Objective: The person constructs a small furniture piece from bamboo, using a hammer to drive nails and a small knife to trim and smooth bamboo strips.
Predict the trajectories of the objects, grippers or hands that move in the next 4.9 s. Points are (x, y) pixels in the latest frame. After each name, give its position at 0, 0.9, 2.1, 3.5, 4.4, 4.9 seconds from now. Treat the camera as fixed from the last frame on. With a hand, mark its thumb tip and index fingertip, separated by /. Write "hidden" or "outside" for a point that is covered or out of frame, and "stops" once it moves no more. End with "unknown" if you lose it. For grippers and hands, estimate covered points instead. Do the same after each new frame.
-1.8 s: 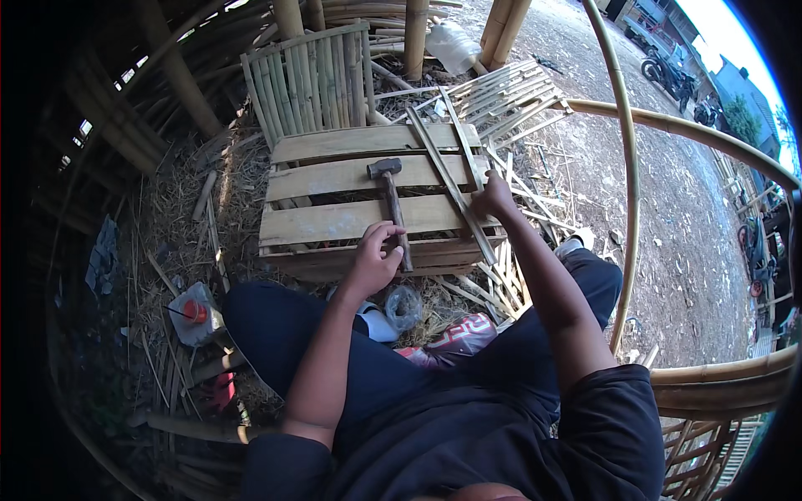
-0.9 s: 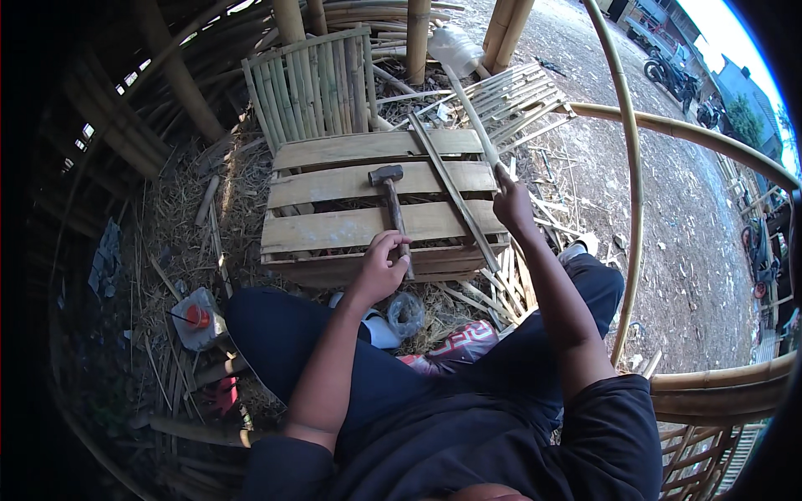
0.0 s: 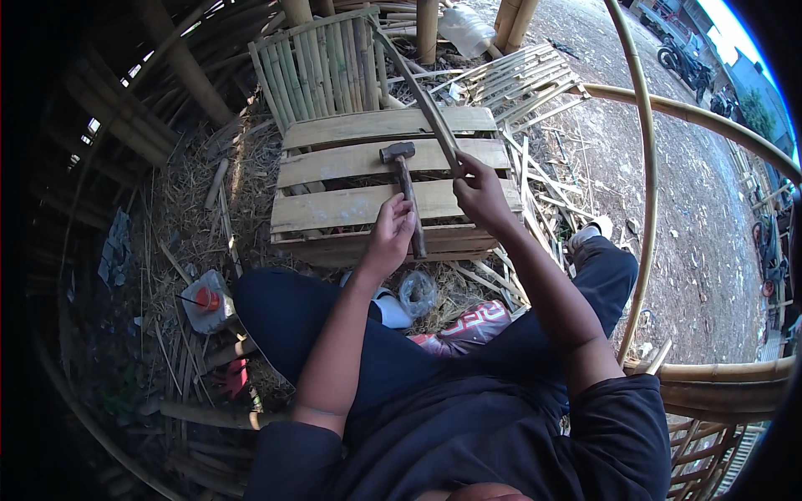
flat bamboo strip with a node: (424, 103) (349, 161) (360, 153) (424, 165) (359, 85) (336, 77)
grooved split bamboo strip: (464, 162) (460, 148) (458, 106) (507, 51) outside (391, 25)
left hand: (414, 217)/(407, 197) (371, 204)/(376, 194) (368, 202)/(373, 191) (395, 174)/(418, 184) (312, 170)/(314, 163) (312, 160)/(308, 152)
right hand: (456, 179)/(452, 151) (487, 192)/(492, 188) (461, 149)/(459, 156) (545, 92)/(535, 70) (439, 51)/(445, 58) (419, 76)/(417, 96)

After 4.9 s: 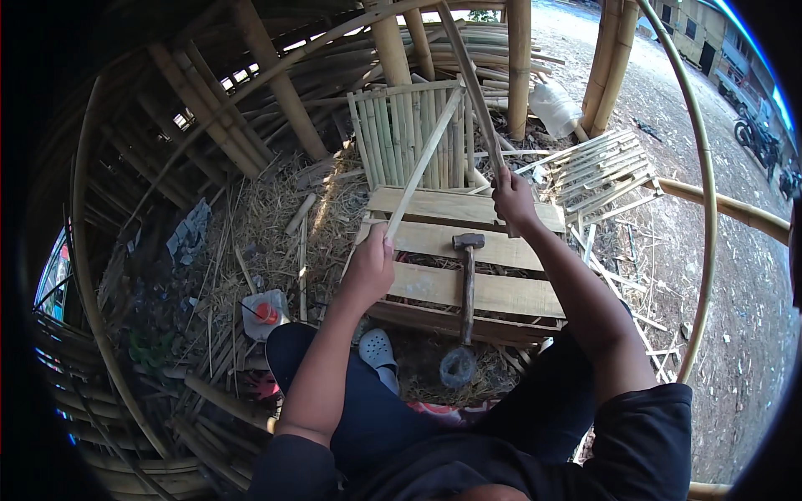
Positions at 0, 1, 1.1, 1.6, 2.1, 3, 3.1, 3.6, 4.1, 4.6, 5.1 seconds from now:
flat bamboo strip with a node: (421, 165) (478, 89) (473, 149) (310, 199) (409, 196) (408, 227) (413, 234) (393, 235) (394, 241) (393, 231) (403, 226)
grooved split bamboo strip: (481, 110) (523, 132) (470, 136) (628, 41) (455, 133) (357, 215) (363, 219) (444, 127) (469, 158) (461, 106) (424, 172)
left hand: (388, 238)/(386, 228) (381, 188)/(379, 171) (361, 180)/(369, 164) (299, 193)/(296, 190) (419, 228)/(435, 228) (323, 202)/(308, 193) (339, 194)/(339, 180) (324, 191)/(333, 185) (330, 196)/(331, 180) (335, 184)/(335, 173) (346, 176)/(356, 171)
right hand: (501, 169)/(496, 189) (532, 113)/(534, 114) (481, 132)/(481, 133) (650, 87)/(647, 75) (479, 182)/(454, 203) (454, 275)/(460, 266) (459, 276)/(471, 271) (488, 195)/(489, 204) (504, 218)/(512, 225) (519, 169)/(528, 182) (519, 174)/(549, 188)

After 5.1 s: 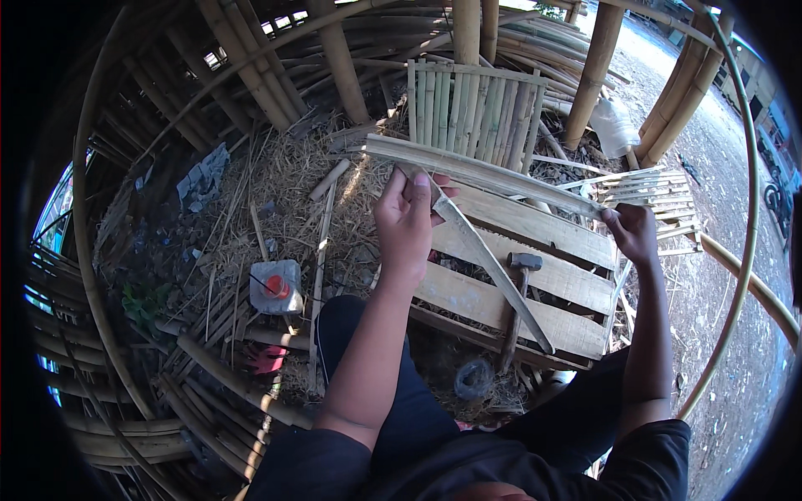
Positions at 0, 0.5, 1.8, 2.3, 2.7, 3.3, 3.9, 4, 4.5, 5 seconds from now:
flat bamboo strip with a node: (481, 252) (480, 246) (484, 245) (482, 242) (485, 243) (550, 187) (540, 199) (541, 200) (555, 201) (509, 231)
grooved split bamboo strip: (495, 177) (515, 191) (551, 127) (539, 117) (521, 172) (496, 189) (510, 207) (509, 206) (498, 192) (486, 193)
left hand: (422, 174)/(433, 168) (417, 168)/(423, 154) (427, 163)/(417, 146) (426, 164)/(429, 152) (429, 166)/(428, 158) (442, 180)/(437, 170) (480, 211)/(478, 201) (478, 207)/(474, 198) (445, 177)/(441, 181) (435, 182)/(430, 175)
right hand: (600, 211)/(620, 230) (620, 207)/(633, 220) (654, 113)/(658, 109) (626, 65)/(637, 47) (513, 299)/(519, 292) (559, 250)/(557, 265) (549, 249)/(544, 263) (551, 250)/(546, 264) (560, 244)/(555, 259) (534, 263)/(525, 290)

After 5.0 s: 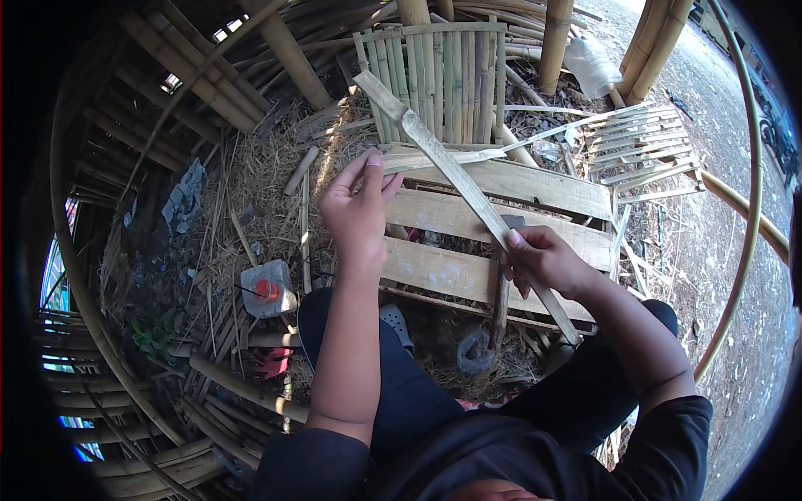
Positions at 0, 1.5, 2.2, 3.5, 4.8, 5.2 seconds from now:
flat bamboo strip with a node: (474, 197) (466, 213) (480, 222) (472, 248) (556, 133) (430, 198)
grooved split bamboo strip: (439, 159) (409, 157) (411, 157) (413, 170) (288, 155) hidden
left hand: (375, 159)/(373, 152) (361, 164)/(367, 160) (368, 165)/(364, 158) (368, 203)/(367, 201) (292, 183)/(287, 192) (485, 230)/(487, 207)
right hand: (507, 230)/(503, 261) (514, 246)/(537, 274) (543, 238)/(579, 263) (506, 273)/(526, 284) (578, 166)/(594, 198) (500, 251)/(506, 232)

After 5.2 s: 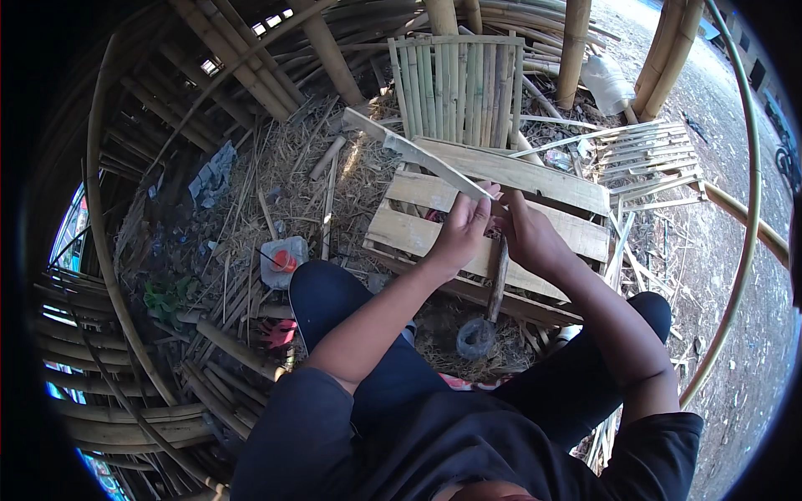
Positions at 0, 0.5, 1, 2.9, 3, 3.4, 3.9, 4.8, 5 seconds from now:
flat bamboo strip with a node: (441, 170) (490, 122) (559, 237) (618, 234) (630, 232) (702, 352) (675, 349) (668, 352) (668, 350)
left hand: (485, 199)/(490, 185) (458, 175)/(469, 153) (517, 244)/(535, 227) (584, 243)/(603, 232) (596, 239)/(616, 228) (702, 357)/(715, 370) (674, 362)/(684, 372) (670, 369)/(677, 372) (670, 370)/(677, 371)
right hand: (498, 220)/(504, 204) (673, 201)/(671, 200) (600, 295)/(609, 300) (601, 362)/(615, 365) (596, 366)/(611, 367) (595, 382)/(609, 385) (595, 404)/(600, 402) (603, 421)/(605, 424) (583, 420)/(587, 422)

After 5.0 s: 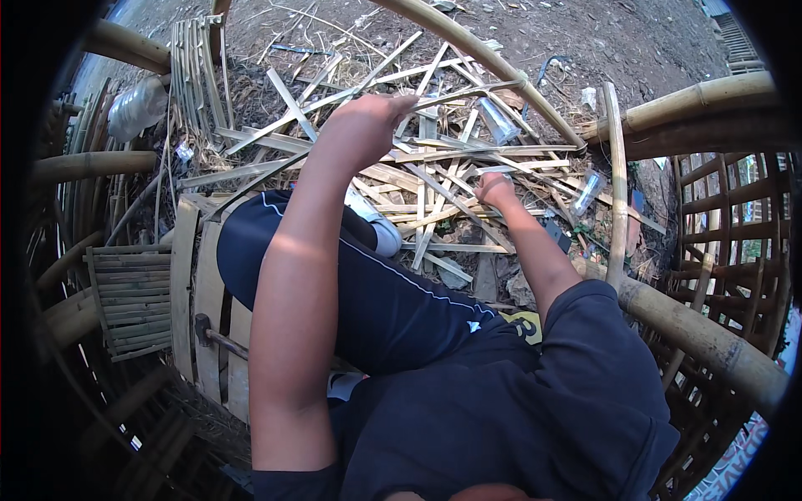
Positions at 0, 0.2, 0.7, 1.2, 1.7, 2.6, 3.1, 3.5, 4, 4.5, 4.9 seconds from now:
flat bamboo strip with a node: (363, 123) (367, 124) (364, 128) (362, 130) (360, 133) (348, 139) (352, 136) (348, 137) (355, 136) (348, 136) (358, 146)
left hand: (400, 117)/(412, 98) (405, 117)/(417, 102) (397, 122)/(412, 104) (397, 125)/(411, 111) (395, 131)/(406, 114) (379, 137)/(394, 117) (382, 133)/(400, 114) (378, 134)/(395, 116) (387, 130)/(399, 113) (382, 133)/(390, 117) (395, 142)/(409, 127)
right hand: (481, 190)/(486, 183) (496, 198)/(495, 188) (483, 216)/(486, 208) (485, 214)/(487, 205) (490, 184)/(499, 164) (546, 234)/(544, 221) (558, 247)/(557, 227) (550, 244)/(555, 224) (555, 264)/(551, 248) stops

